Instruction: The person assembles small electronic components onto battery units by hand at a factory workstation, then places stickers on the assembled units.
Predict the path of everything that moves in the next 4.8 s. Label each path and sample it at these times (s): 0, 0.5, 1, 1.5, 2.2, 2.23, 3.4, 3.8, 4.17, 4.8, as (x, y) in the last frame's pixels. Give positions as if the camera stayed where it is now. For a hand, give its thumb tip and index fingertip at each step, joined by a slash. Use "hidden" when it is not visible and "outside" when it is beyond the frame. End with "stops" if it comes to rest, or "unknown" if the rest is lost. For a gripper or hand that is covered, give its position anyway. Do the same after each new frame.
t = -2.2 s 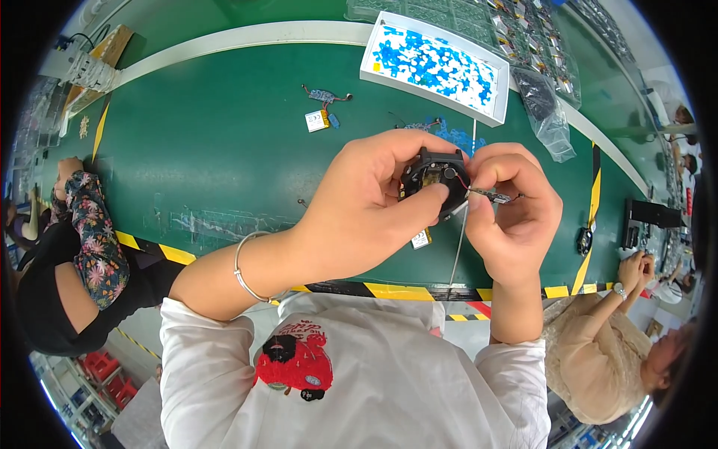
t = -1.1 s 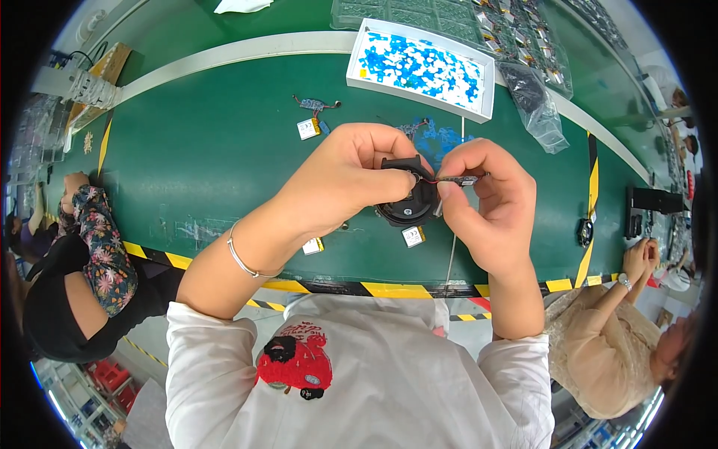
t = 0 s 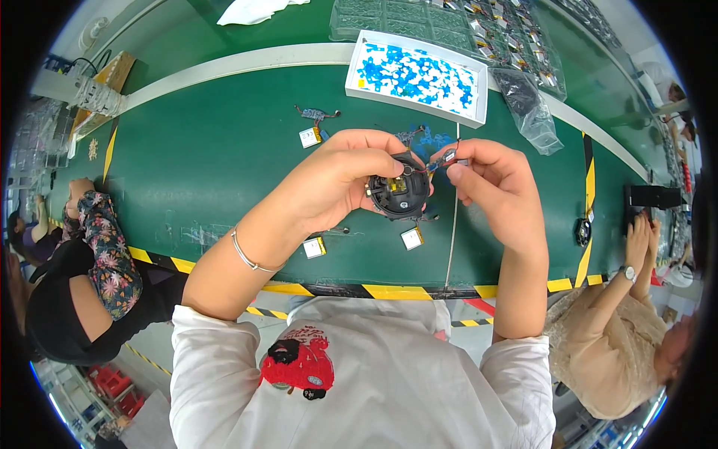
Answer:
black round watch case with attached circuit board: (399, 187) (402, 187) (387, 176) (379, 166) (391, 186) (391, 186) (411, 177) (417, 172) (424, 172) (388, 160)
left hand: (400, 165)/(416, 168) (418, 185)/(419, 176) (420, 174)/(412, 170) (415, 157)/(406, 161) (409, 150)/(413, 153) (410, 153)/(414, 155) (412, 167)/(424, 148) (414, 170)/(428, 143) (417, 175)/(431, 140) (399, 141)/(405, 136)
right hand: (449, 173)/(444, 156) (463, 166)/(454, 149) (447, 162)/(441, 146) (434, 169)/(429, 152) (431, 164)/(429, 159) (431, 162)/(429, 158) (443, 159)/(446, 149) (435, 166)/(441, 156) (439, 164)/(443, 156) (453, 154)/(437, 143)

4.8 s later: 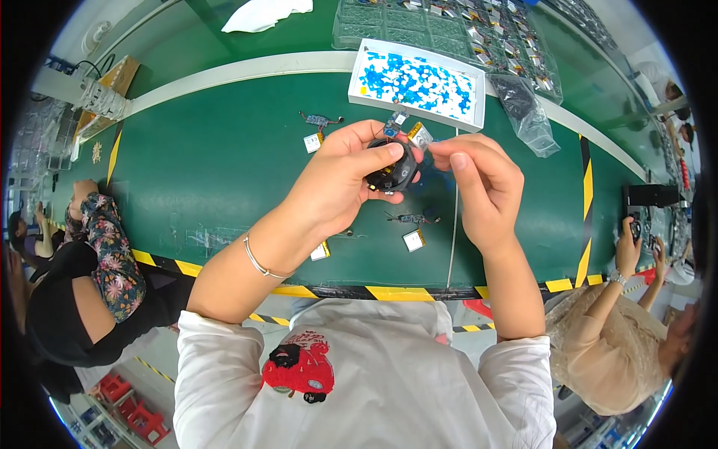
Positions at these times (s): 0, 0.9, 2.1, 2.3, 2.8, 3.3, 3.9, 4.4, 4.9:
black round watch case with attached circuit board: (389, 166) hidden (593, 196) stops
silver battery with wired circuit board: hidden hidden (435, 79) (445, 100) (450, 113) (468, 164) (459, 156) (445, 146) (408, 158)
silver battery with wired circuit board: hidden hidden (437, 94) (421, 141) (479, 177) hidden hidden (499, 161) (499, 161)
left hand: (401, 146)/(406, 141) (340, 57)/(340, 62) (409, 23)/(407, 28) (429, 70)/(428, 76) (441, 95)/(437, 100) (458, 147)/(467, 141) (459, 148)/(472, 142) (447, 146)/(456, 138) (382, 169)/(390, 167)
right hand: (452, 157)/(437, 147) (597, 177)/(609, 183) (485, 131)/(490, 117) (453, 137)/(460, 94) (477, 188)/(468, 165) (478, 144)/(478, 125) (470, 144)/(476, 130) (472, 142)/(478, 136) (495, 109)/(488, 97)

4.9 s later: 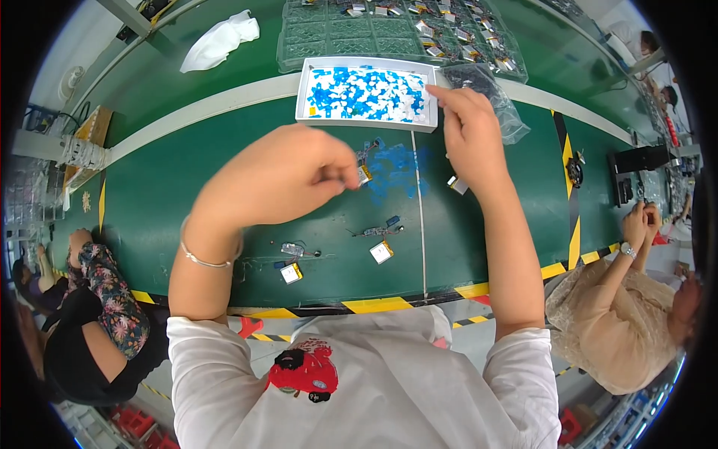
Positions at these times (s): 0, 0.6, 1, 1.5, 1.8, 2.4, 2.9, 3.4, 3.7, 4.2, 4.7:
silver battery with wired circuit board: (332, 188) (279, 221) stops
silver battery with wired circuit board: (458, 184) (457, 175) (406, 167) (401, 197) (400, 184) (388, 169) (339, 139) (324, 192) (327, 197) (311, 205) (330, 219)
left hand: (332, 190)/(340, 186) (338, 159)/(324, 148) (400, 148)/(412, 135) (396, 166)/(411, 175) (399, 163)/(403, 176) (394, 168)/(394, 171) (322, 139)/(312, 129) (286, 200)/(277, 195) (326, 203)/(333, 192) (303, 226)/(308, 209) (305, 441)/outside
right hand: (447, 102)/(438, 91) (470, 171)/(480, 166) (393, 158)/(409, 156) (421, 154)/(411, 143) (410, 152)/(401, 146) (415, 154)/(417, 151) (445, 108)/(434, 92) (403, 148)/(398, 138) (405, 146)/(401, 136) (406, 152)/(405, 142) (413, 152)/(408, 142)

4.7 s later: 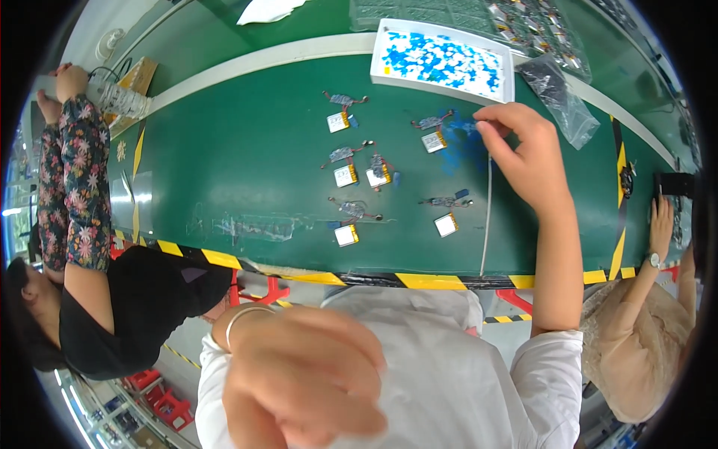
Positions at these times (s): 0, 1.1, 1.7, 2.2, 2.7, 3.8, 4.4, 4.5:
silver battery with wired circuit board: hidden hidden hidden outside (456, 17) (423, 173) (428, 160) (421, 156)
silver battery with wired circuit board: hidden hidden hidden hidden (433, 18) hidden (399, 164) (395, 162)
left hand: (352, 430)/(359, 446) (371, 269)/(312, 297) outside outside outside (430, 138)/(433, 137) (416, 117)/(416, 131) (411, 116)/(411, 130)
right hand: (488, 127)/(483, 116) (417, 223)/(417, 191) (441, 202)/(449, 173) (434, 210)/(439, 181) (489, 145)/(494, 127) (453, 140)/(447, 126) (442, 129)/(438, 132) (438, 125)/(434, 127)

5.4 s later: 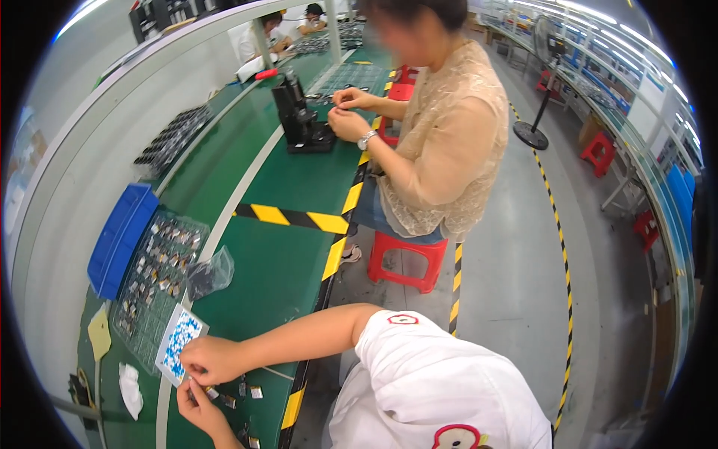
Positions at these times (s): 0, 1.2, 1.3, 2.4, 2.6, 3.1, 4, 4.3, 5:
silver battery with wired circuit board: (211, 392) (214, 390) (214, 390) (210, 387) (208, 386) (207, 385) (190, 431) (184, 429) (182, 426)
left hand: (189, 380)/(195, 380) (202, 376)/(204, 375) (203, 376)/(204, 375) (204, 379)/(200, 378) (201, 379)/(197, 378) (203, 379)/(199, 377) (180, 427)/(182, 430) stops
right hand: (198, 376)/(200, 370) (203, 366)/(194, 368) (203, 366)/(195, 368) (202, 370)/(199, 371) (201, 364)/(195, 364) (191, 345)/(187, 343) (196, 317)/(201, 310) (199, 321)/(202, 316) (201, 324)/(204, 319)

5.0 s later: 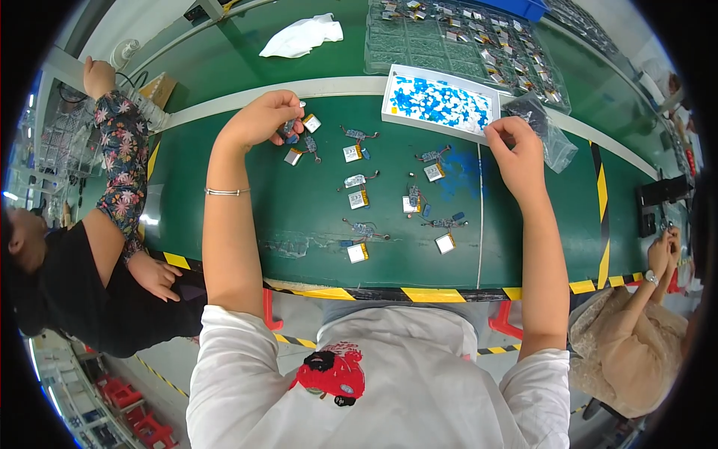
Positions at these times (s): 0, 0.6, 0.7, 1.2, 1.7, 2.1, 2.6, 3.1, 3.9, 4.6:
silver battery with wired circuit board: (294, 156) (294, 156) (294, 156) (302, 170) (309, 171) (309, 171) (309, 171) (309, 171) (309, 171) hidden
silver battery with wired circuit board: hidden hidden hidden hidden hidden hidden (401, 16) (420, 48) (449, 145) (437, 171)
left hand: (301, 112)/(298, 117) (304, 119)/(305, 111) (304, 121)/(305, 113) (293, 107)/(292, 103) (318, 109)/(318, 109) (359, 59)/(355, 58) (390, 14)/(396, 12) (412, 30)/(411, 32) (448, 139)/(446, 142) (440, 150)/(442, 155)
right hand: (488, 130)/(493, 131) (411, 160)/(405, 142) (354, 174)/(346, 148) (331, 195)/(328, 166) (443, 165)/(435, 152) (472, 176)/(469, 166) (459, 199)/(463, 186) (467, 186)/(469, 174) (468, 139)/(464, 129) (449, 144)/(446, 139)

